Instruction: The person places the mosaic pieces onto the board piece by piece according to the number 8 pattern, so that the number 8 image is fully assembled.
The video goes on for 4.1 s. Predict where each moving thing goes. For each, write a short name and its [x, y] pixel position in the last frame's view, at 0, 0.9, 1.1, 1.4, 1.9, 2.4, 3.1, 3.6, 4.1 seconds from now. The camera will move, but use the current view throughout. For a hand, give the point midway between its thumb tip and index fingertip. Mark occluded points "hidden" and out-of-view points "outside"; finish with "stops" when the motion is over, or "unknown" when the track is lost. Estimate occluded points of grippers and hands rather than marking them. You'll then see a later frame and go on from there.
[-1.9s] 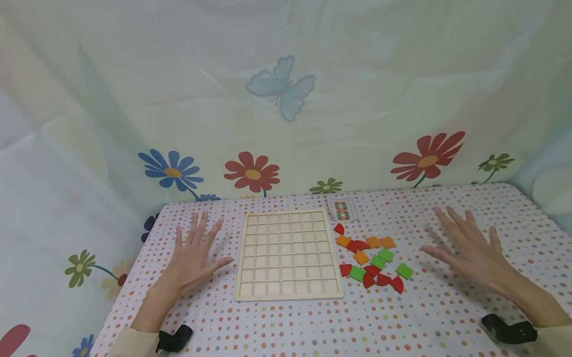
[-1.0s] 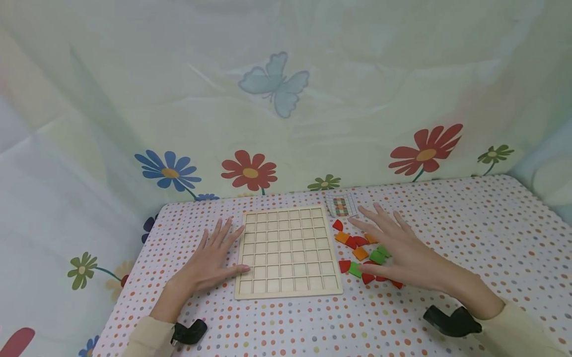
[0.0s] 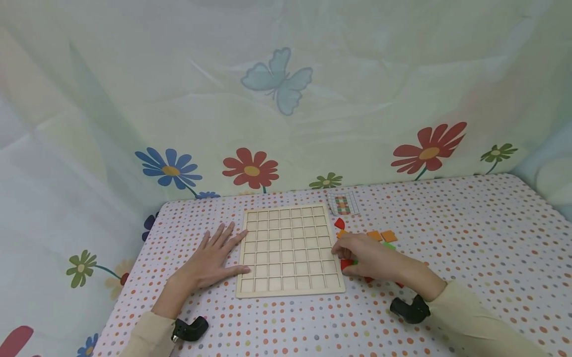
red quarter-circle mosaic piece: [346, 264] [346, 264] [346, 265] [346, 266] [323, 235] [291, 222] [276, 218] [273, 222] [273, 223]
right hand: [349, 267] [352, 271] [352, 272] [352, 271] [333, 240] [303, 223] [287, 216] stops

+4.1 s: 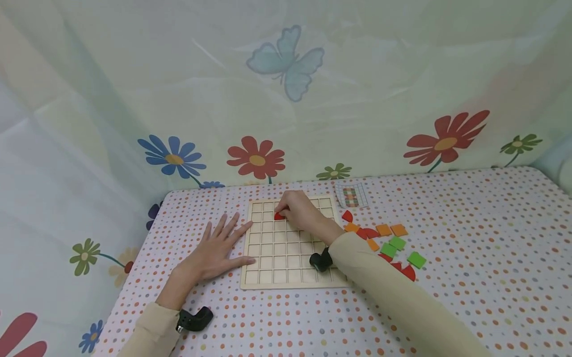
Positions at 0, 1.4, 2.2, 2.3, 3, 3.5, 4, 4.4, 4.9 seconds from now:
orange square mosaic piece: [373, 245] [373, 245] [373, 245] [373, 245] [370, 246] [372, 245] [373, 246] [373, 244] [332, 225]
right hand: [291, 212] [295, 212] [377, 245] [378, 246] [378, 251] [380, 251] [381, 251] [380, 246] [341, 226]

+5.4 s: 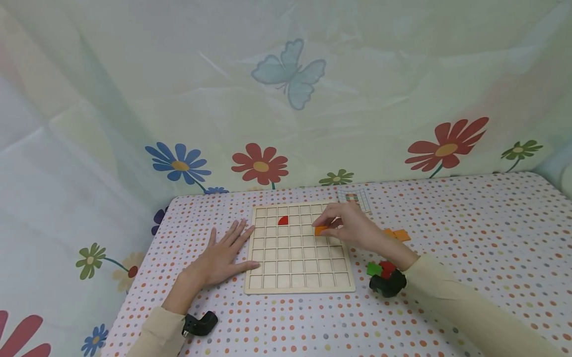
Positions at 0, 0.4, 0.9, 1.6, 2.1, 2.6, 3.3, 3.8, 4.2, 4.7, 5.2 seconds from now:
orange square mosaic piece: [321, 230] [316, 228] [304, 219] [293, 219] stops
right hand: [330, 231] [325, 229] [314, 219] [304, 218] [304, 217] [303, 217] [306, 219] [338, 242] [379, 274] [387, 284] [389, 282]

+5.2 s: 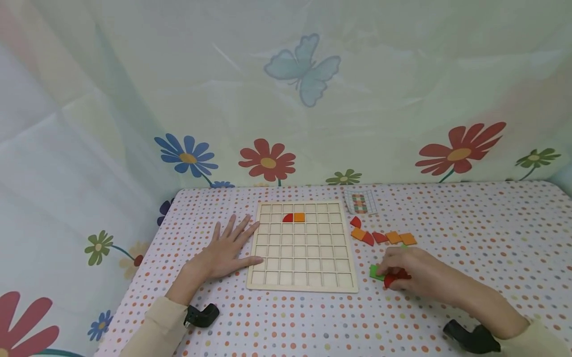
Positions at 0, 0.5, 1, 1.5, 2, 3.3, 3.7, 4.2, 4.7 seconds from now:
red quarter-circle mosaic piece: [390, 281] [390, 280] [392, 282] [397, 282] [393, 274] [321, 220] [312, 215] [311, 217] [310, 218]
right hand: [394, 285] [396, 285] [402, 287] [403, 291] [396, 285] [330, 221] [322, 213] stops

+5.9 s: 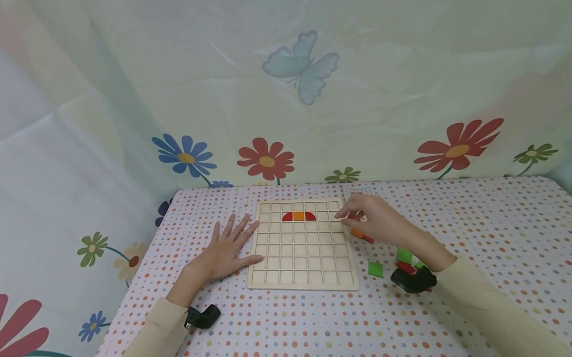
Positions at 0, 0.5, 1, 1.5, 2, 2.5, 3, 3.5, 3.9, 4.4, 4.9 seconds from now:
green square mosaic piece: [375, 269] [375, 269] [375, 268] [375, 269] [370, 264] [322, 236] [291, 226] [287, 226] stops
right hand: [352, 223] [378, 267] [384, 270] [384, 271] [376, 265] [332, 235] [301, 225] stops

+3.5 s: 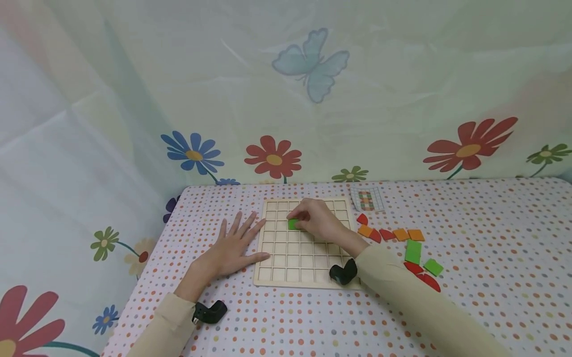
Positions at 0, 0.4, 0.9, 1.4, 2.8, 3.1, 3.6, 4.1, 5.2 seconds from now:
green square mosaic piece: [433, 267] [433, 267] [433, 267] [433, 267] [433, 267] [433, 266] [432, 266] [432, 266] [323, 222]
right hand: [303, 223] [302, 223] [303, 223] [303, 223] [432, 266] [443, 267] [443, 265] [442, 265] [334, 222]

